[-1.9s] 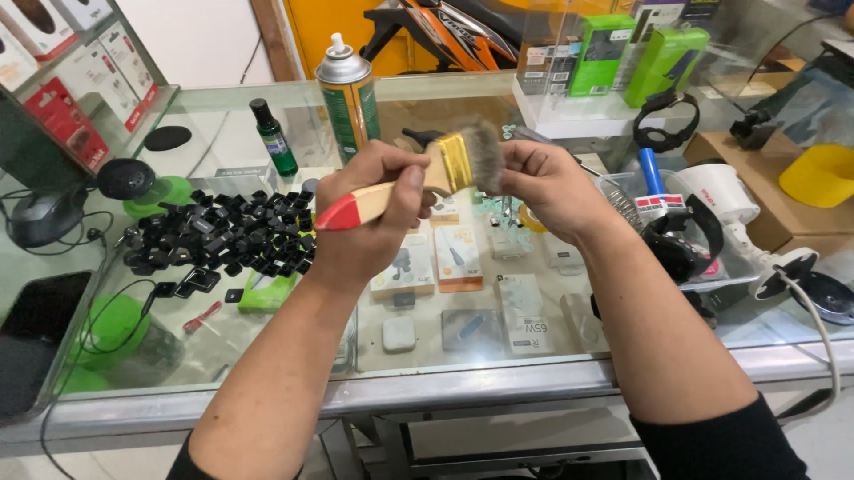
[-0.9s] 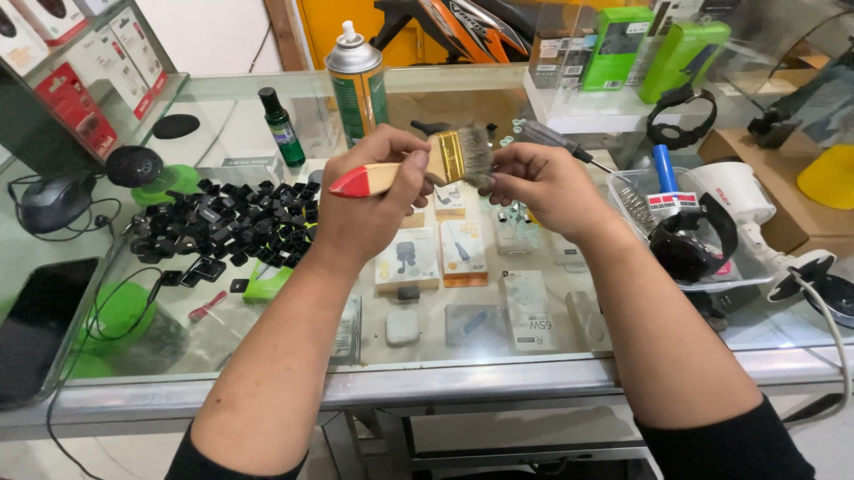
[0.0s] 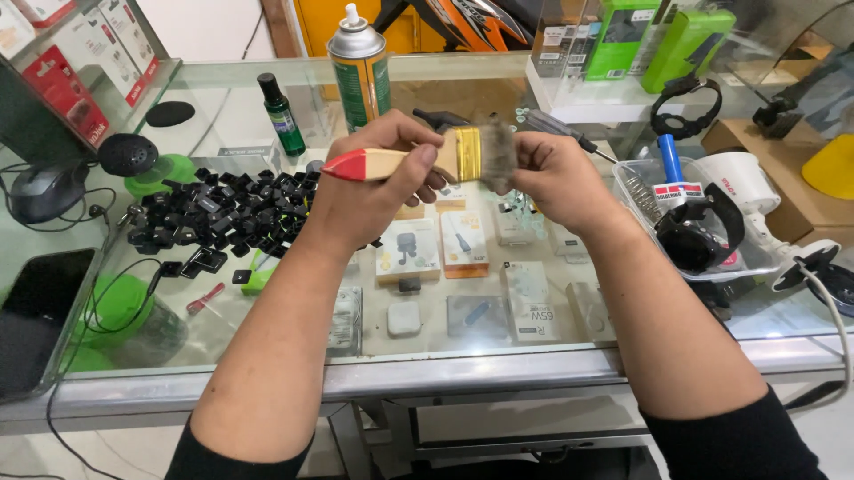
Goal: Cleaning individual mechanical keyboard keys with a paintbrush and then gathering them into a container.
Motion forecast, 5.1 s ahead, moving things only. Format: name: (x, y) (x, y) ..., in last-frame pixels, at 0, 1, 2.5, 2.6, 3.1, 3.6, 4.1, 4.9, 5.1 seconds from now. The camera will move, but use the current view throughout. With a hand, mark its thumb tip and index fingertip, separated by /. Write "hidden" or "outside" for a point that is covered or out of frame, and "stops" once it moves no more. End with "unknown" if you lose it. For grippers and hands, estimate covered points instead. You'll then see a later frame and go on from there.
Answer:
wooden paintbrush with red tip: (427, 160) (391, 143) (408, 144) (424, 163) (411, 136) (397, 146) (398, 151) (419, 191) (419, 169)
black keycap: hidden hidden (500, 146) (508, 141) (485, 146) (490, 152) (480, 161) (499, 143) (490, 145)
left hand: (437, 146)/(442, 146) (398, 125)/(404, 127) (418, 134)/(413, 130) (434, 151)/(436, 150) (416, 122)/(424, 115) (403, 126)/(413, 129) (405, 125)/(413, 144) (439, 178)/(432, 198) (427, 152)/(430, 168)
right hand: (488, 175)/(484, 152) (575, 198)/(575, 189) (505, 149)/(504, 138) (505, 136)/(490, 137) (499, 150)/(488, 131) (495, 152)/(486, 136) (488, 167)/(480, 152) (512, 144)/(499, 132) (488, 163)/(479, 145)

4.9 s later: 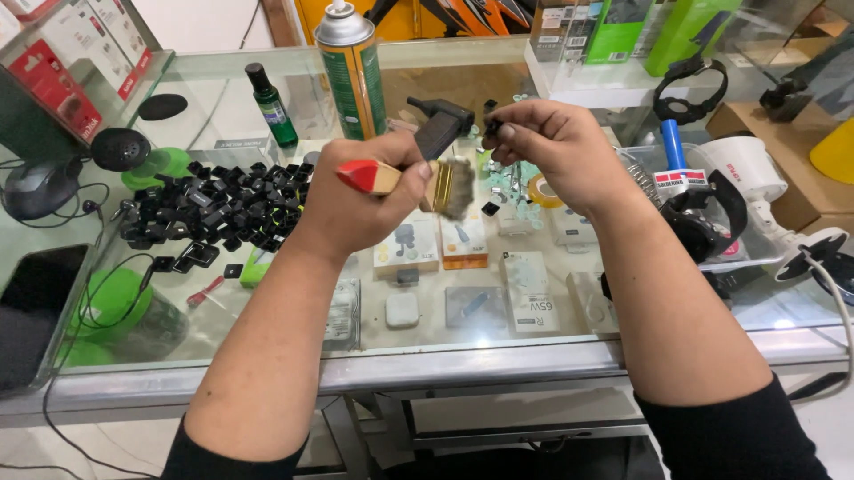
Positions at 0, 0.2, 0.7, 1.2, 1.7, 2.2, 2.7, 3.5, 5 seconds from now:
wooden paintbrush with red tip: (407, 183) (406, 160) (356, 139) (353, 135) (374, 132) (355, 119) (367, 132) (390, 138) (388, 134)
black keycap: (491, 132) (486, 133) (475, 137) (460, 166) (455, 165) (461, 155) (465, 149) (445, 167) (384, 215)
black keycap: (490, 208) (490, 208) (490, 208) (490, 208) (490, 208) (490, 208) (490, 208) (490, 208) (487, 170)
left hand: (427, 169)/(420, 190) (414, 143)/(418, 158) (370, 96)/(375, 137) (363, 92)/(366, 132) (384, 105)/(385, 131) (362, 93)/(365, 117) (370, 103)/(374, 123) (406, 122)/(407, 135) (386, 114)/(401, 115)
right hand: (504, 133)/(491, 120) (481, 152)/(471, 134) (471, 151)/(460, 133) (457, 174)/(447, 163) (468, 164)/(454, 159) (475, 158)/(461, 143) (476, 153)/(470, 142) (481, 141)/(466, 149) (500, 175)/(481, 163)

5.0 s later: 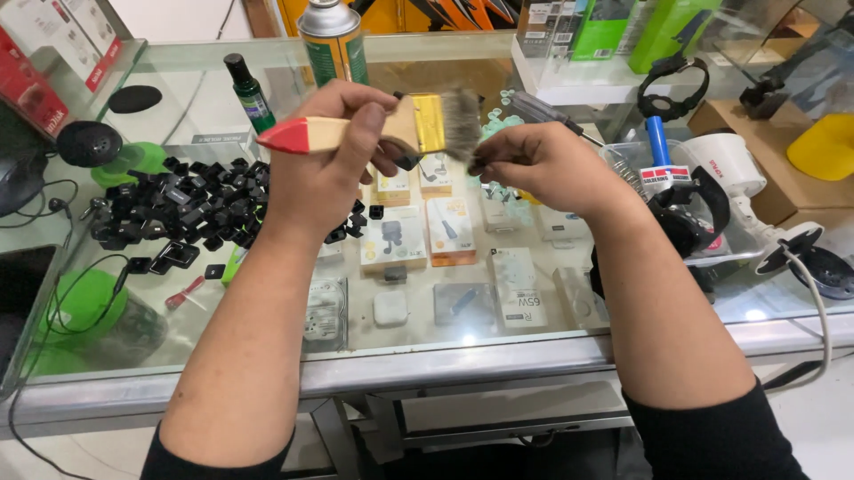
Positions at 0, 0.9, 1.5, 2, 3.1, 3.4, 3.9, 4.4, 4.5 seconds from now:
wooden paintbrush with red tip: (376, 129) (402, 141) (398, 142) (396, 143) (381, 138) (375, 138) (388, 141) (391, 147) (393, 146)
black keycap: (476, 167) (488, 141) hidden hidden (490, 134) (489, 133) (494, 134) hidden hidden
left hand: (375, 108)/(390, 110) (415, 130)/(419, 127) (406, 131)/(416, 120) (399, 130)/(413, 120) (396, 121)/(405, 128) (387, 117)/(397, 124) (398, 126)/(407, 125) (397, 132)/(410, 130) (396, 124)/(406, 122)
right hand: (490, 171)/(471, 159) (493, 145)/(485, 124) (509, 133)/(510, 118) (505, 135)/(519, 126) (501, 143)/(500, 124) (499, 143)/(499, 123) (500, 141)/(489, 117) (506, 127)/(497, 111) (507, 129)/(501, 110)

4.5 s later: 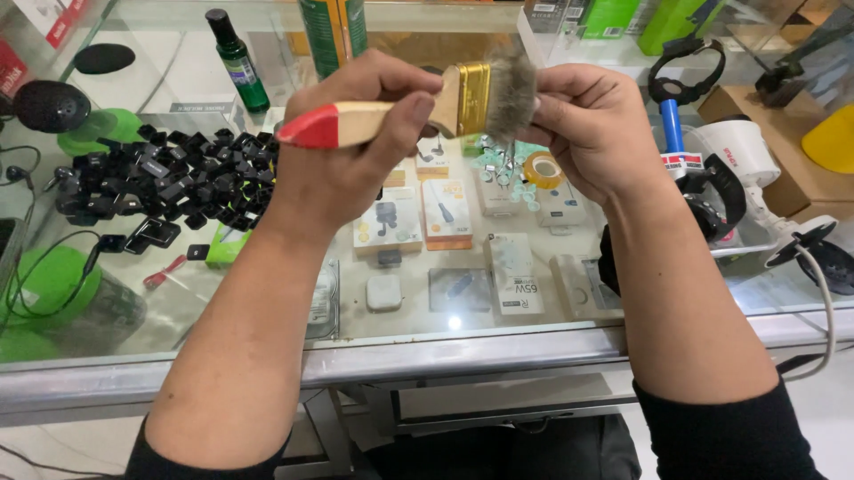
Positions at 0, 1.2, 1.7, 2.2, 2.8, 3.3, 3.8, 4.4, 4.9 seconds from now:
wooden paintbrush with red tip: (411, 113) (353, 70) (349, 44) (368, 79) (395, 99) (382, 107) (370, 98) (386, 90) (382, 89)
black keycap: hidden (474, 74) (487, 68) (471, 76) hidden hidden (453, 120) hidden hidden
left hand: (418, 87)/(425, 87) (372, 41)/(363, 39) (370, 37)/(351, 23) (376, 48)/(377, 73) (401, 68)/(407, 89) (396, 79)/(397, 105) (383, 75)/(385, 98) (395, 64)/(402, 78) (385, 62)/(397, 73)
right hand: (527, 104)/(522, 82) (512, 63)/(492, 59) (491, 74)/(483, 63) (474, 92)/(462, 65) (466, 119)/(446, 98) (467, 121)/(446, 110) (468, 127)/(452, 116) (472, 108)/(461, 75) (479, 104)/(471, 84)

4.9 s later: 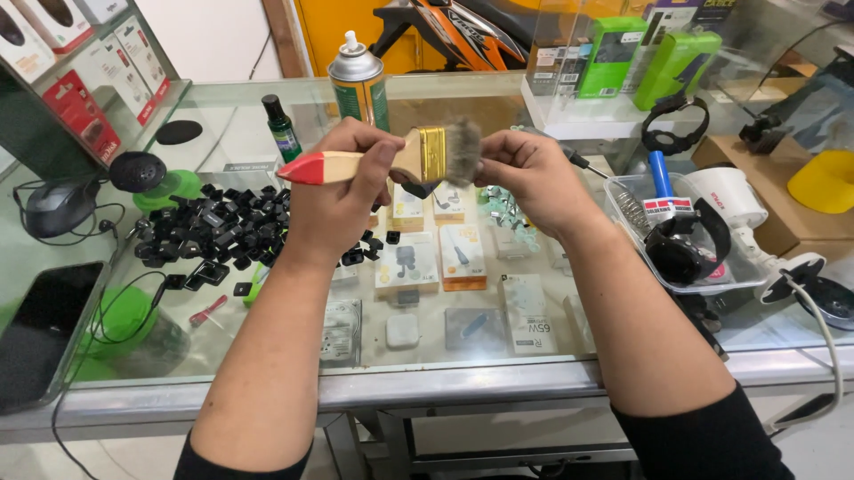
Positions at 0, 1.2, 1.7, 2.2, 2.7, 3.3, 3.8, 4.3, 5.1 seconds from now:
wooden paintbrush with red tip: (387, 161) (379, 156) (390, 167) (369, 155) (376, 157) (328, 145) (326, 144) (318, 146) (307, 146)
black keycap: hidden (464, 161) (466, 161) (467, 162) (472, 184) hidden hidden hidden hidden
pile of black keycaps: (219, 231) (219, 231) (219, 231) (219, 231) (219, 231) (219, 231) (224, 233) (190, 239) (176, 244)
left hand: (388, 143)/(399, 148) (380, 136)/(384, 151) (388, 148)/(406, 158) (369, 132)/(383, 144) (367, 130)/(387, 145) (330, 123)/(339, 134) (328, 126)/(334, 129) (309, 139)/(331, 136) (300, 141)/(320, 125)
right hand: (473, 166)/(466, 150) (472, 167)/(468, 151) (471, 170)/(467, 155) (474, 172)/(471, 158) (469, 184)/(469, 174) (407, 234)/(407, 228) (333, 263)/(328, 213) (236, 255)/(239, 184) (210, 248)/(157, 211)

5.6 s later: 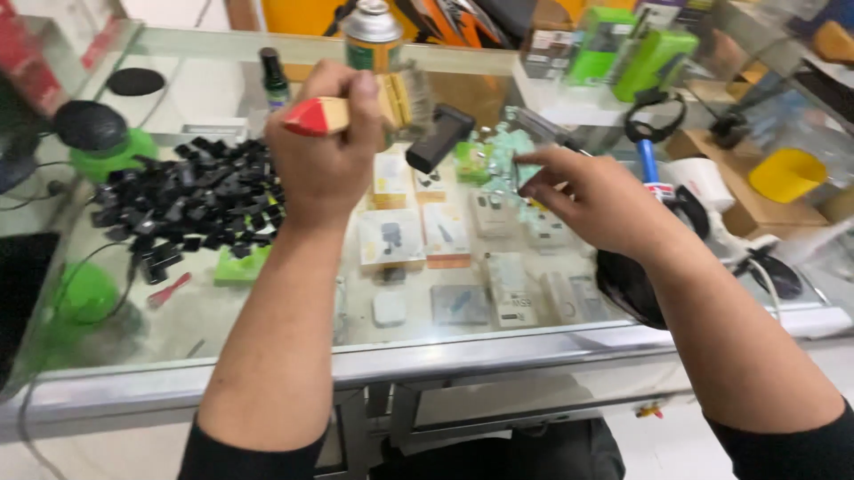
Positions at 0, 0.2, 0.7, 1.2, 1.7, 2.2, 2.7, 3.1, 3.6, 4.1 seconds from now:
wooden paintbrush with red tip: (360, 108) (367, 120) (365, 126) (378, 133) (381, 135) stops
small silver metal clips: hidden hidden (503, 194) (503, 194) (503, 194) (503, 194) (503, 194) (503, 194) (462, 206) (466, 218)
left hand: (361, 78)/(364, 99) (376, 89)/(380, 107) (367, 87)/(375, 109) (385, 103)/(391, 123) (388, 104)/(398, 119) (396, 100)/(398, 121) (395, 102)/(398, 121) (398, 100)/(400, 121) (393, 95)/(400, 119) (398, 102)/(407, 123)
right hand: (532, 190)/(514, 165) (586, 208)/(576, 187) (597, 166)/(582, 156) (555, 175)/(544, 162) (552, 185)/(554, 172) (563, 205)/(557, 194) (557, 194)/(549, 193) (571, 203)/(561, 197) (468, 213)/(461, 202) (538, 202)/(536, 195)

